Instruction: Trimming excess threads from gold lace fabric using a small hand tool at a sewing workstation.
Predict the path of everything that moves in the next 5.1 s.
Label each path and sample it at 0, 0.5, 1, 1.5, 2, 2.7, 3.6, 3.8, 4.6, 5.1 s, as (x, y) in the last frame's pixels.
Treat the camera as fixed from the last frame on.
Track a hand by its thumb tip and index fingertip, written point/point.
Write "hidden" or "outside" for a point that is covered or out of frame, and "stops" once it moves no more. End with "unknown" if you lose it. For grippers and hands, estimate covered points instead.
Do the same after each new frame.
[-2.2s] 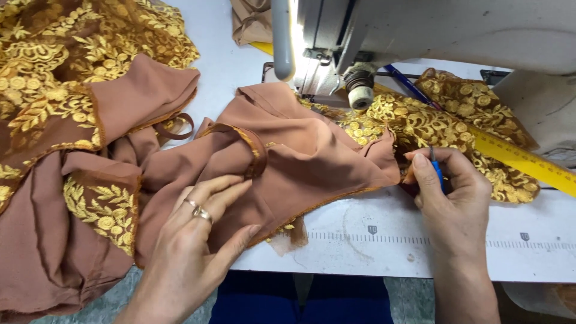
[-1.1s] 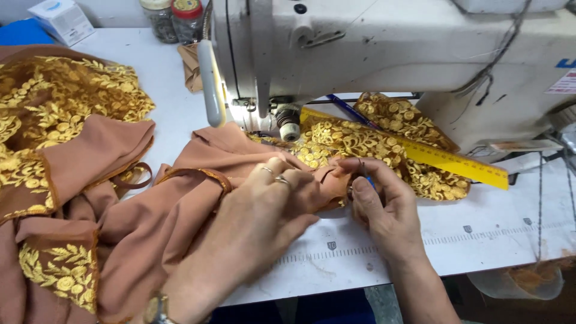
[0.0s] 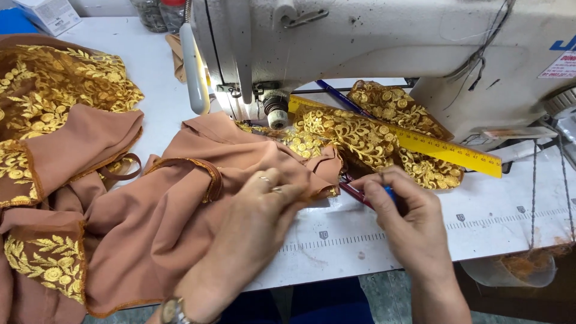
blue seam ripper: (388, 191) (372, 224) (434, 224) outside outside outside outside outside (384, 203) (331, 188)
pink-brown garment with gold lace: (205, 193) (226, 171) (226, 171) (226, 171) (226, 171) (226, 171) (226, 171) (226, 171) (202, 180) (208, 189)
tuft of orange thread scraps: (327, 193) (320, 216) (389, 208) (562, 257) (567, 247) hidden hidden hidden hidden hidden
left hand: (307, 204)/(308, 184) (322, 220)/(323, 224) (317, 221)/(323, 207) (382, 246)/(388, 240) (491, 266)/(548, 256) (497, 259)/(528, 253) (460, 257)/(492, 247) (457, 255)/(444, 248) (261, 208)/(260, 193) (256, 197)/(250, 202)
right hand: (367, 187)/(353, 183) (329, 237)/(322, 199) (396, 213)/(391, 211) (567, 264)/(561, 266) (555, 251)/outside outside outside outside (355, 203)/(344, 178) (310, 187)/(300, 177)

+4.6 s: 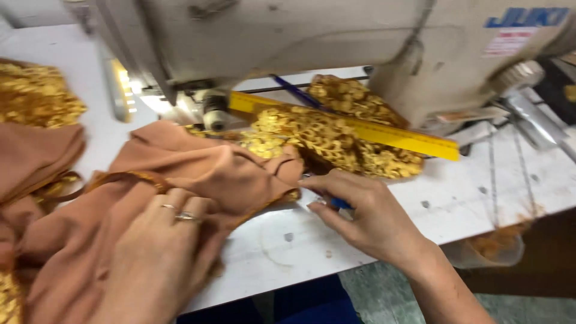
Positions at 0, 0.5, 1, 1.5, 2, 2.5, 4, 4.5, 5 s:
blue seam ripper: (338, 202) (288, 192) (255, 159) (250, 146) (266, 157) (267, 160) (247, 185) stops
pink-brown garment with gold lace: (167, 198) (174, 207) (178, 214) (173, 214) (174, 218) stops
left hand: (214, 224)/(211, 208) (207, 213)/(201, 219) (196, 178)/(196, 173) (192, 175)/(203, 176) (194, 175)/(205, 179) (194, 179)/(199, 192) (194, 172)/(212, 173) (192, 174)/(209, 171) (192, 177)/(211, 174)
right hand: (310, 206)/(297, 182) (267, 195)/(256, 185) (228, 171)/(248, 180) (247, 150)/(244, 158) (245, 154)/(254, 182) (243, 161)/(239, 166) (218, 177)/(203, 164) stops

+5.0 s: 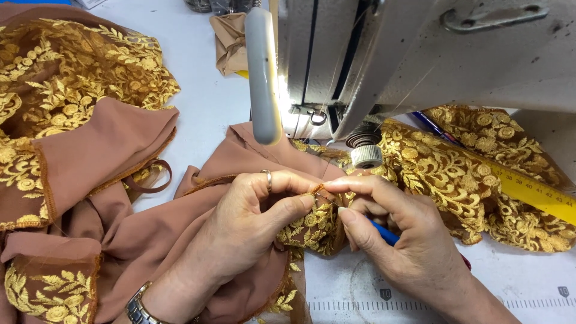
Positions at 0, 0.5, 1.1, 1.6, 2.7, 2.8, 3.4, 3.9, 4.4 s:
left hand: (313, 199)/(330, 198) (313, 198)/(331, 197) (315, 198)/(333, 197) (313, 190)/(329, 203) stops

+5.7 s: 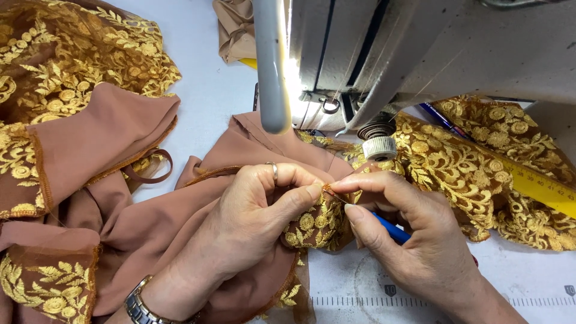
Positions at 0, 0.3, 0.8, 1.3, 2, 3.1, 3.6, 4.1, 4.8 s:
blue seam ripper: (390, 229) (390, 229) (389, 229) (379, 215) (394, 223) (395, 223) (392, 224) (412, 225) (382, 205)
left hand: (318, 185)/(328, 204) (321, 186)/(328, 204) (319, 187)/(329, 207) (330, 199)/(330, 201) (327, 190)/(330, 200) (327, 191)/(332, 201) (327, 196)/(333, 204) (328, 200)/(326, 211) (332, 213)/(331, 221)
right hand: (349, 209)/(334, 189) (350, 210)/(333, 187) (350, 210)/(333, 187) (346, 205)/(332, 182) (353, 201)/(336, 184) (354, 201)/(338, 183) (351, 200)/(335, 184) (365, 200)/(348, 179) (347, 197)/(346, 204)

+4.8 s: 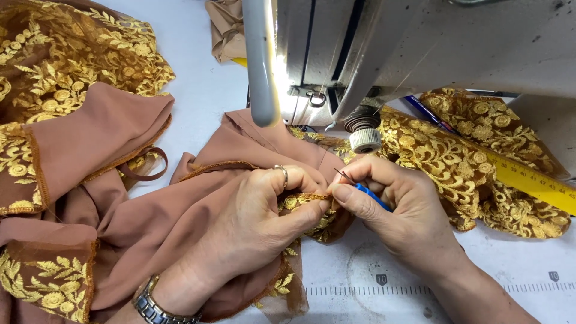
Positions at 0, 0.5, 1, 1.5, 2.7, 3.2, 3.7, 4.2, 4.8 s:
blue seam ripper: (369, 194) (369, 184) (376, 184) (372, 180) (361, 183) (370, 185) (379, 204) (378, 191) (394, 184)
left hand: (322, 204)/(320, 211) (309, 209)/(313, 213) (318, 207)/(314, 215) (320, 208)/(318, 206) (311, 206)/(316, 200) (307, 211)/(314, 207) (307, 201)/(307, 203) (310, 211)/(317, 212) (321, 196)/(304, 210)
right hand: (336, 188)/(335, 195) (365, 185)/(352, 173) (349, 176)/(349, 191) (353, 178)/(345, 185) (349, 190)/(357, 207) (356, 193)/(371, 196) (335, 213)/(337, 207) (358, 192)/(348, 205) (369, 182)/(374, 195)

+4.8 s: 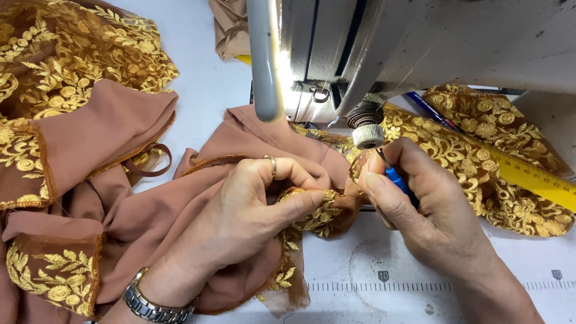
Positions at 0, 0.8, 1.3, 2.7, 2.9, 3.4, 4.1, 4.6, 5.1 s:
blue seam ripper: (396, 180) (399, 190) (383, 191) (383, 182) (391, 172) (388, 206) (378, 208) stops
left hand: (323, 192)/(307, 206) (307, 195)/(308, 194) (313, 205)/(314, 199) (316, 183)/(314, 197) (312, 174)/(315, 187) (308, 170)/(323, 177) (311, 174)/(326, 179) stops
right hand: (371, 178)/(377, 191) (351, 191)/(361, 200) (353, 196)/(354, 204) (341, 180)/(343, 185) (363, 161)/(377, 191) (348, 183)/(330, 173) (342, 188)/(327, 174) stops

